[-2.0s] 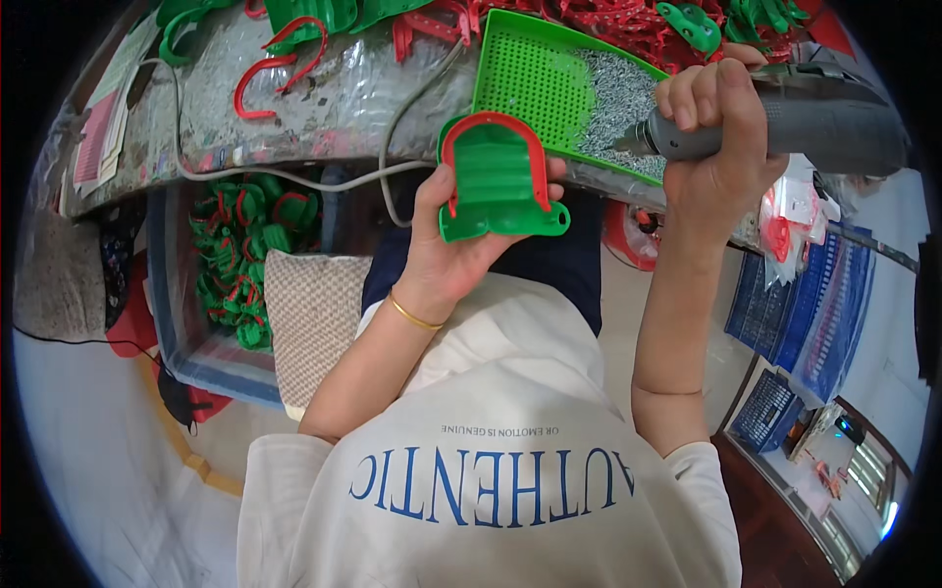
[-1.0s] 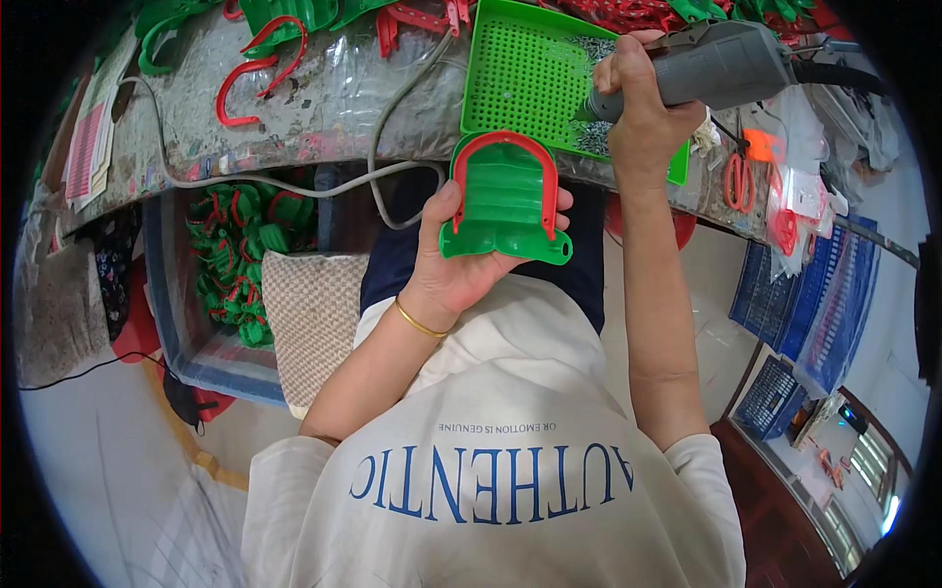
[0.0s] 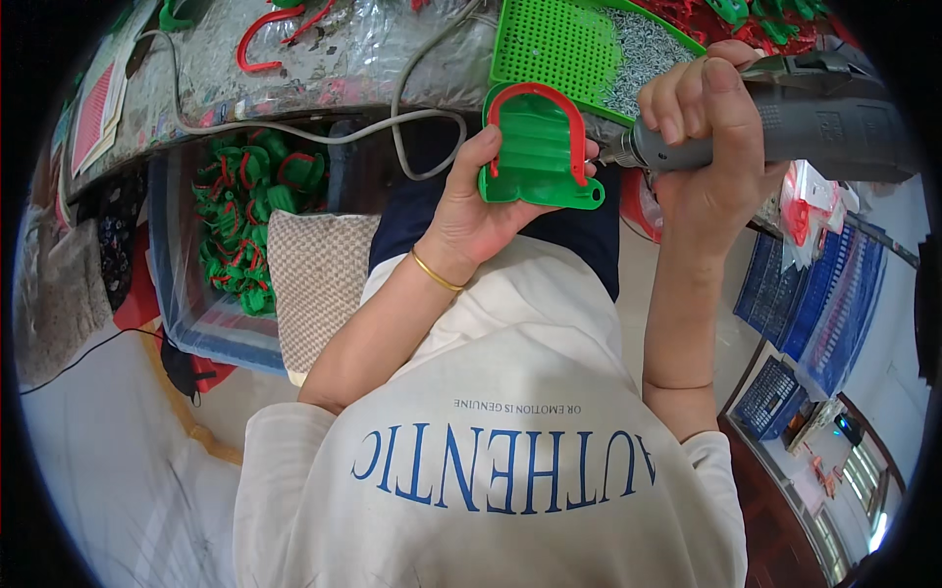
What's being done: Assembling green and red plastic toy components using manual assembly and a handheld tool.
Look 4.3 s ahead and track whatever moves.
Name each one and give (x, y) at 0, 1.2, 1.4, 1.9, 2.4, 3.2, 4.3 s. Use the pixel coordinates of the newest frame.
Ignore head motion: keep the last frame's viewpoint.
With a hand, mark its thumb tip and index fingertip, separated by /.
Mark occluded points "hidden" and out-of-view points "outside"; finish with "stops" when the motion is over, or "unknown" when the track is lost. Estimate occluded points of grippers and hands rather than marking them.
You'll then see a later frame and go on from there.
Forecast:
gray electric screwdriver: (780, 132) (843, 100) (767, 62) (730, 71) (717, 69) (758, 84) (677, 109)
green toy jaw with red teeth attached: (536, 147) (546, 175) (537, 167) (540, 165) (537, 160) (549, 164) (543, 176)
left hand: (490, 118)/(566, 119) (497, 142)/(579, 150) (484, 130)/(569, 142) (485, 123)/(569, 139) (484, 119)/(568, 136) (501, 112)/(580, 128) (500, 120)/(556, 121)
right hand: (719, 72)/(712, 43) (811, 51)/(783, 16) (682, 14)/(688, 2) (652, 27)/(656, 22) (641, 26)/(649, 26) (700, 29)/(680, 4) (603, 78)/(593, 65)

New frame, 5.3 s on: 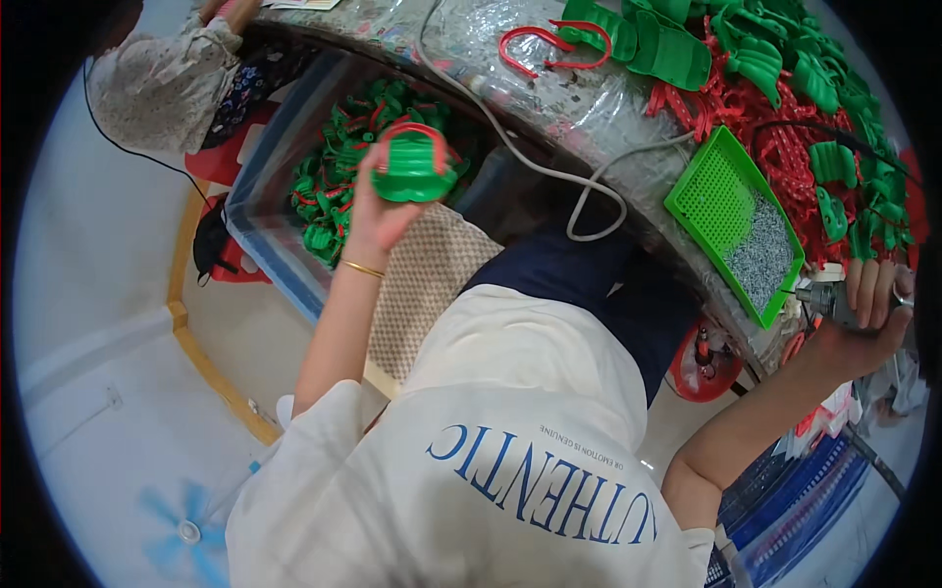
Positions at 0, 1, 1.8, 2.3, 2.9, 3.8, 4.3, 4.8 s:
gray electric screwdriver: (861, 298) (915, 337) hidden hidden (915, 298) hidden hidden hidden
green plastic jaw shell: hidden (656, 0) (656, 0) (656, 0) outside (633, 177) (561, 163) (675, 179)
red curved teeth strip: (592, 41) (592, 41) (592, 41) (592, 41) (592, 41) (592, 41) (588, 22) (732, 121)
left hand: (373, 145)/(416, 138) (771, 316)/(771, 318) (773, 317)/(778, 316) (695, 63)/(710, 52) (672, 43)/(676, 39) (597, 138)/(636, 161) (514, 130)/(578, 141) (626, 131)/(676, 159)
right hand: (905, 320)/(900, 286) (901, 368)/(899, 318) (900, 361)/(895, 309) (900, 337)/(889, 270) (905, 324)/(892, 260) (649, 145)/(654, 126) (576, 54)/(602, 43) (708, 149)/(708, 137)

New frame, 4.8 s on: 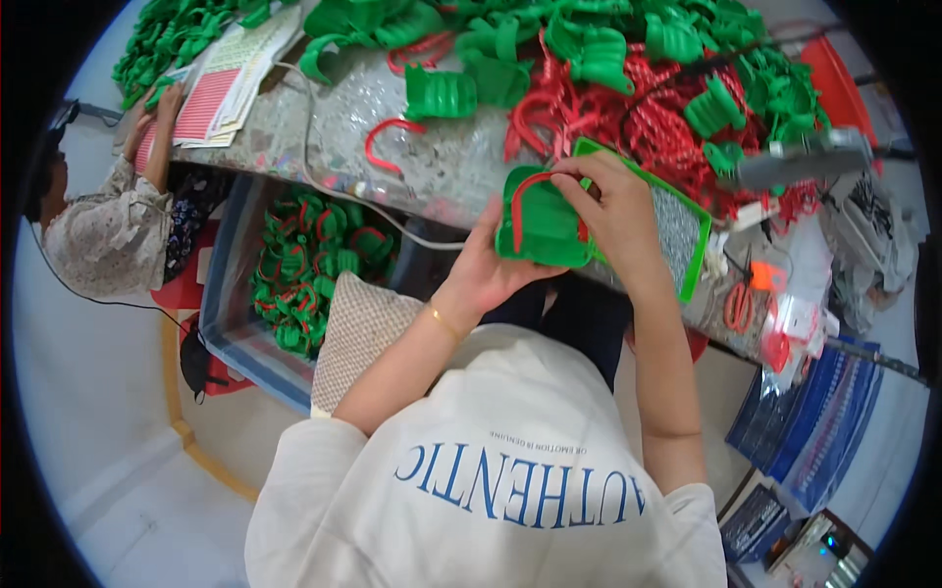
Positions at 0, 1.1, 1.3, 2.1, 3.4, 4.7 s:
gray electric screwdriver: (802, 162) (802, 162) (802, 162) (802, 162) (793, 199) (710, 181)
green plastic jaw shell: (545, 220) (599, 240) (599, 241) (601, 251) (595, 273) (597, 268)
red curved teeth strip: (542, 181) (612, 229) (609, 230) (605, 213) (605, 233) (605, 226)
left hand: (490, 195)/(548, 195) (578, 242)/(587, 197) (582, 247)/(586, 196) (592, 257)/(592, 200) (564, 245)/(616, 261) (565, 237)/(617, 259)
right hand: (565, 183)/(565, 169) (625, 229)/(623, 223) (622, 231)/(622, 225) (624, 242)/(628, 237) (758, 186)/(748, 161) (663, 158)/(671, 158)

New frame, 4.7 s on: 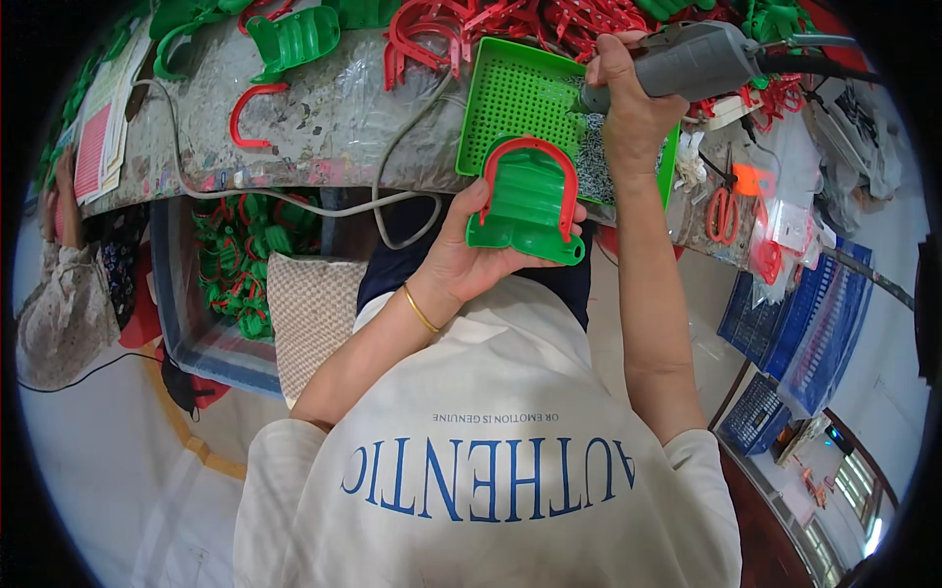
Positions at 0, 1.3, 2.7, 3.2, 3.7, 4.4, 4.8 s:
gray electric screwdriver: (680, 69) (707, 121) (671, 55) (755, 132) (736, 197) (735, 219) (728, 66)
red curved teeth strip: (530, 144) (534, 148) (524, 131) (525, 128) (524, 130) (526, 132) (527, 124)
left hand: (478, 168)/(559, 177) (488, 177)/(555, 174) (470, 150)/(551, 161) (478, 154)/(552, 157) (478, 157)/(548, 157) (473, 159)/(541, 160) (475, 150)/(555, 159)
right hand: (603, 41)/(616, 41) (623, 70)/(621, 81) (598, 26)/(604, 25) (719, 78)/(699, 68) (687, 149)/(675, 119) (680, 194)/(670, 154) (653, 22)/(658, 16)

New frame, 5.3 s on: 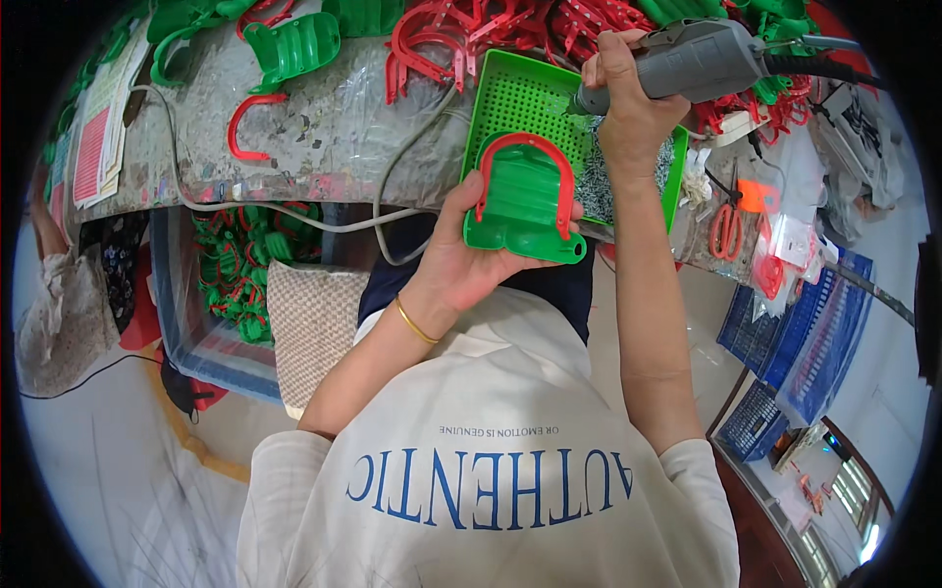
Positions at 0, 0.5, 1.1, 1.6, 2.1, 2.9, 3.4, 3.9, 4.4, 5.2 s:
gray electric screwdriver: (681, 69) (717, 89) (704, 235) (682, 257) (743, 231) hidden hidden hidden hidden hidden
green plastic jaw shell: (524, 200) (523, 201) (531, 222) (529, 237) (491, 212) hidden hidden hidden hidden hidden
red curved teeth strip: (525, 141) (525, 138) (518, 151) (515, 158) (493, 147) hidden hidden hidden hidden hidden
green plastic jaw shell: (294, 47) (294, 47) (294, 47) (294, 47) (294, 47) (294, 47) (298, 48) (334, 165) (330, 248) (336, 280)
red curved teeth strip: (241, 116) (241, 116) (241, 116) (241, 116) (241, 116) (241, 116) (241, 116) (241, 116) (241, 116) (276, 109)
left hand: (470, 161)/(552, 171) (466, 162)/(555, 168) (481, 173)/(552, 169) (484, 180)/(551, 172) (424, 171)/(528, 176) (212, 297)/(217, 288) (291, 89)/(277, 69) (362, 247)/(346, 233) (283, 237)/(340, 199) (288, 285)/(346, 239)
right hand: (603, 38)/(612, 37) (653, 35)/(664, 35) (632, 165)/(614, 125) (604, 203)/(611, 212) (817, 211)/(776, 135) (837, 185)/(844, 157) (386, 203)/(380, 179) (353, 145)/(361, 109) (301, 173)/(303, 128) (324, 80)/(331, 65)

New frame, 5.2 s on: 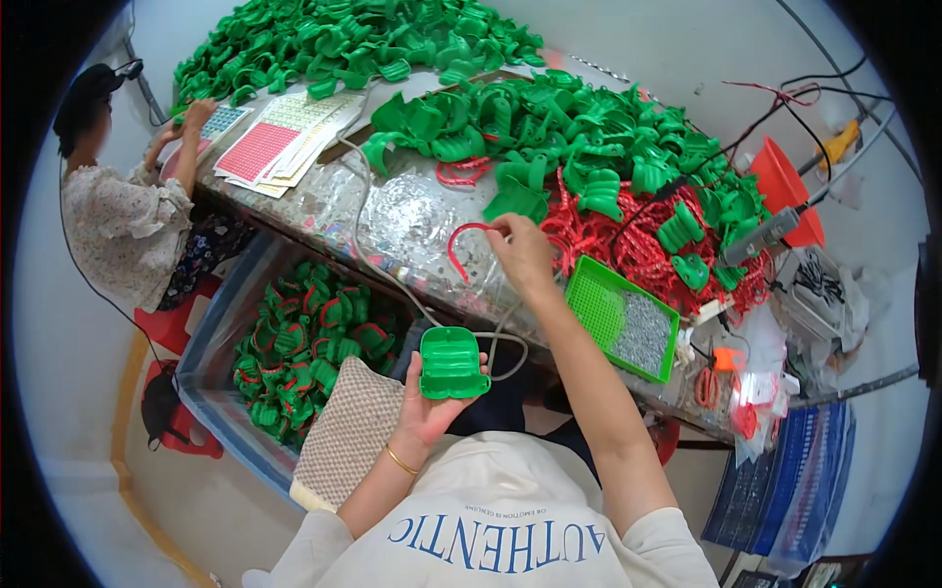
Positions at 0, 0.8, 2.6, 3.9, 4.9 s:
gray electric screwdriver: (761, 237) (761, 237) (761, 237) (725, 267) (673, 264)
green plastic jaw shell: (452, 363) (571, 345) (587, 352) (574, 393) (571, 394)
red curved teeth strip: (461, 235) (620, 342) (602, 321) (593, 352) (587, 352)
left hand: (413, 350)/(465, 342) (553, 335)/(573, 317) (607, 348)/(589, 308) (568, 358)/(598, 378) (564, 360)/(596, 376)
right hand: (492, 236)/(497, 229) (611, 333)/(606, 327) (611, 338)/(612, 335) (691, 253)/(694, 244) (641, 251)/(644, 247)

